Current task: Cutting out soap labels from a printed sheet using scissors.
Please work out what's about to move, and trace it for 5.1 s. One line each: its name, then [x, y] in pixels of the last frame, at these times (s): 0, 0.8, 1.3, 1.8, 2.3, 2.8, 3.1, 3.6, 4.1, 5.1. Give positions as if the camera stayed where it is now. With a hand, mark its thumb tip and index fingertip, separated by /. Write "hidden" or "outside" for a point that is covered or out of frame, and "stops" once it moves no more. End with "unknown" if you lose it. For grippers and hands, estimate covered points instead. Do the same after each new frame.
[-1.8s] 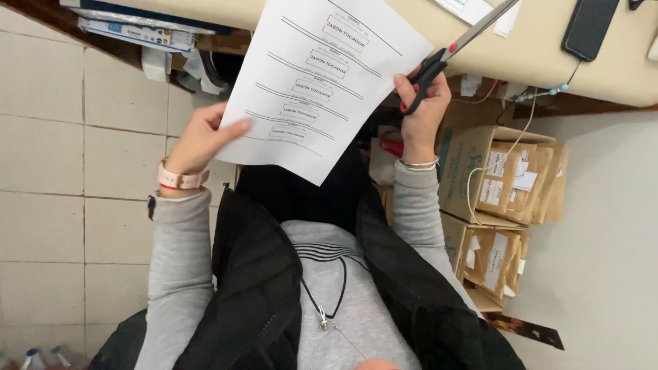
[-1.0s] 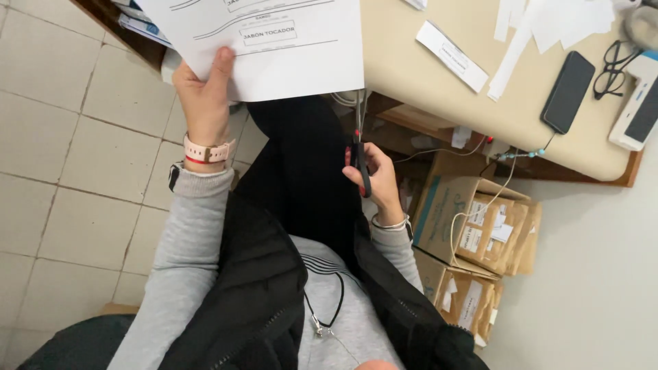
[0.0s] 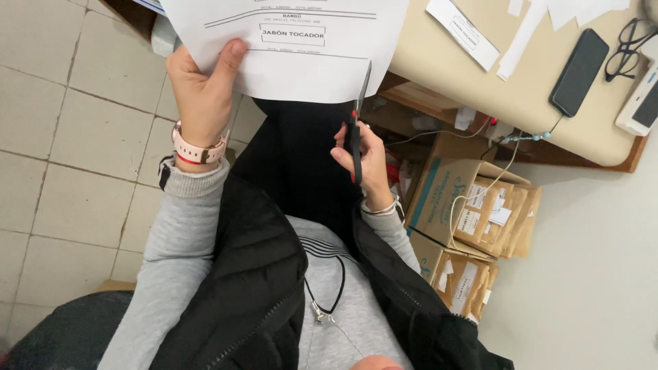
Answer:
white printed soap label sheet: [290, 28] [293, 29] [316, 40] [320, 42] [304, 35] [322, 46] [331, 56] [332, 55] [343, 62] [354, 72]
scissors with black and red handles: [355, 116] [357, 117] [369, 121] [371, 119] [365, 122] [375, 120] [378, 116] [380, 114] [388, 109] [397, 118]
left hand: [240, 43]/[242, 35] [247, 51]/[246, 42] [269, 74]/[270, 64] [273, 77]/[272, 69] [262, 74]/[261, 67] [273, 87]/[273, 76] [276, 96]/[277, 86] [280, 101]/[280, 91] [285, 109]/[285, 99] [293, 122]/[293, 113]
right hand: [332, 151]/[339, 136] [334, 143]/[343, 145] [340, 144]/[347, 139] [341, 136]/[345, 136] [339, 150]/[343, 145] [344, 146]/[347, 134] [346, 143]/[352, 124] [348, 136]/[357, 119] [353, 131]/[360, 114] [371, 118]/[376, 103]

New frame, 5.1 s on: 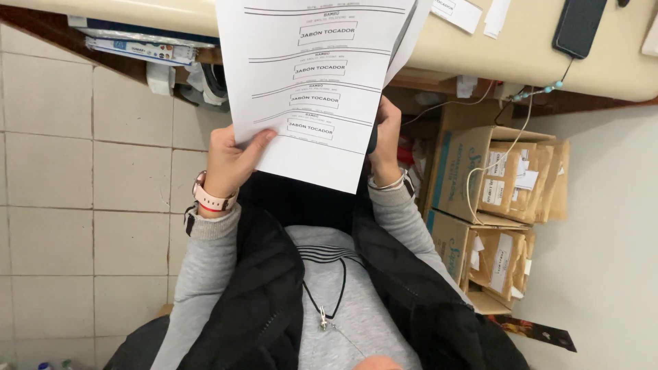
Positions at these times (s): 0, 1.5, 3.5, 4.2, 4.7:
white printed soap label sheet: [319, 70] [313, 55] [249, 21] [280, 11] [242, 40]
scissors with black and red handles: [380, 103] [387, 68] hidden [468, 7] [366, 100]
left hand: [272, 134]/[271, 124] [269, 126]/[269, 117] [226, 103]/[223, 93] [176, 138]/[222, 74] [223, 56]/[211, 40]
right hand: [352, 109]/[356, 93] [359, 53]/[364, 38] unknown

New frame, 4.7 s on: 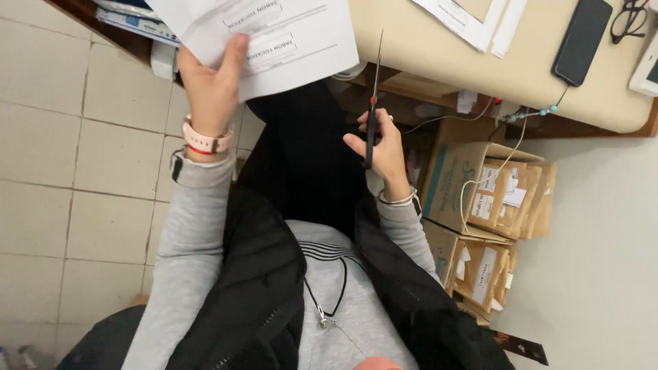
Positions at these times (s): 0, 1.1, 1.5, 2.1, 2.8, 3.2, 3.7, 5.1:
white printed soap label sheet: [262, 26] [268, 24] [272, 24] [290, 28] [297, 30] [263, 22] [279, 25] [293, 29]
scissors with black and red handles: [373, 103] [350, 106] [351, 105] [363, 103] [367, 100] [354, 107] [354, 98] [364, 87]
left hand: [242, 39]/[230, 21] [246, 33]/[246, 21] [250, 36]/[250, 23] [269, 56]/[268, 34] [270, 54]/[268, 46] [246, 37]/[239, 32] [259, 44]/[256, 34] [274, 67]/[272, 56]
right hand: [348, 133]/[363, 122] [330, 137]/[339, 139] [330, 136]/[340, 139] [336, 131]/[345, 130] [337, 132]/[342, 121] [345, 146]/[342, 142] [338, 137]/[341, 134] [338, 115]/[342, 95]

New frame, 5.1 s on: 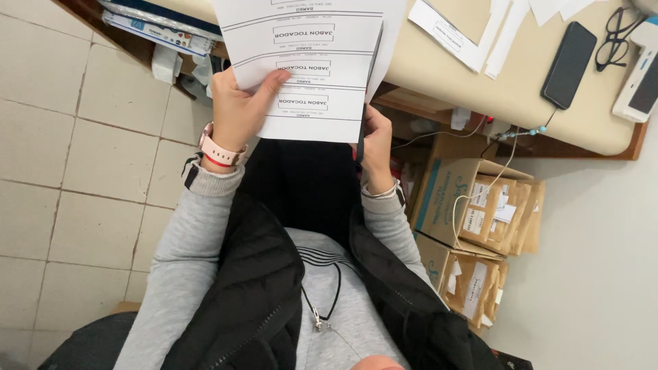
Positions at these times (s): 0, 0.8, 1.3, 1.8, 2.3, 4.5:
white printed soap label sheet: [305, 39] [324, 55] [327, 58] [334, 67] [343, 75] [232, 23]
scissors with black and red handles: [367, 98] [375, 104] [376, 106] [384, 101] [389, 104] [498, 47]
left hand: [285, 73]/[284, 63] [299, 89]/[299, 77] [303, 92]/[303, 80] [311, 104]/[310, 92] [311, 112]/[311, 100] [242, 80]/[240, 69]
right hand: [341, 123]/[346, 105] [347, 116]/[353, 99] [350, 113]/[355, 100] [359, 104]/[364, 92] [367, 96]/[371, 85] [455, 51]/[469, 51]

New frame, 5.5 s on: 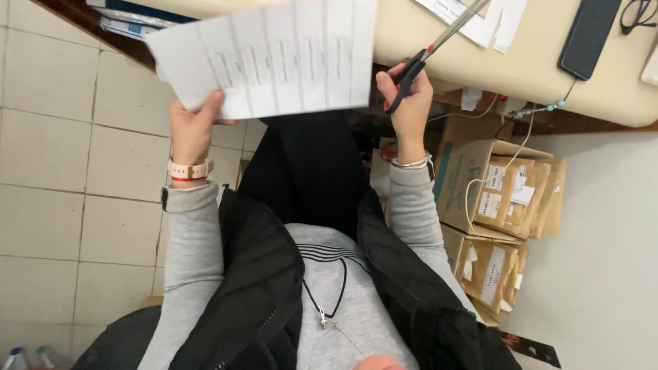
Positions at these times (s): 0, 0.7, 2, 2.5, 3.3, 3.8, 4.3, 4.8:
white printed soap label sheet: [269, 62] [233, 48] [231, 54] [232, 55] [255, 66] stops
scissors with black and red handles: [430, 50] [364, 113] [362, 112] [362, 114] [373, 119] [373, 114] [373, 112] [374, 107]
left hand: [222, 93]/[225, 85] [175, 85]/[176, 72] [169, 91]/[170, 77] [170, 92]/[169, 80] [202, 103]/[199, 95] stops
right hand: [380, 78]/[394, 76] [345, 156]/[350, 141] [344, 149]/[353, 147] [344, 146]/[352, 146] [347, 149]/[352, 143] [348, 141]/[354, 141] [349, 136]/[355, 140] [349, 133]/[354, 138]

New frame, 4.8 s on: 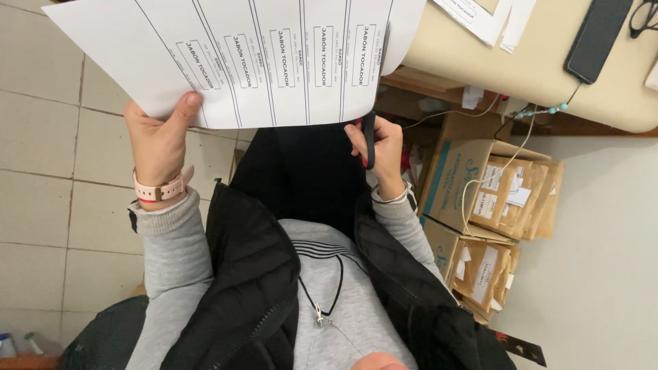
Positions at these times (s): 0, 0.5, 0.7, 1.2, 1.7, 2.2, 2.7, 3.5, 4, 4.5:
white printed soap label sheet: [250, 56] [249, 59] [255, 68] [268, 77] [266, 75] [253, 35] [247, 10] [293, 99] [302, 10] [259, 31]
scissors with black and red handles: [374, 101] [375, 101] [380, 96] [391, 89] [392, 86] [382, 67] [375, 8] [359, 3] [451, 60] [360, 103]
left hand: [196, 95]/[192, 84] [195, 96]/[192, 84] [200, 99]/[196, 86] [215, 108]/[214, 97] [214, 106]/[212, 94] [200, 73]/[200, 59] [191, 35]/[195, 21] [218, 74]/[237, 38] [249, 53]/[248, 41] [195, 61]/[194, 48]
right hand: [349, 128]/[353, 133] [348, 128]/[352, 129] [352, 130]/[354, 122] [357, 125]/[360, 114] [358, 121]/[360, 111] [357, 73]/[358, 61] [358, 22]/[353, 21] [332, 67]/[335, 47] [388, 65]/[392, 54] [340, 149]/[348, 131]

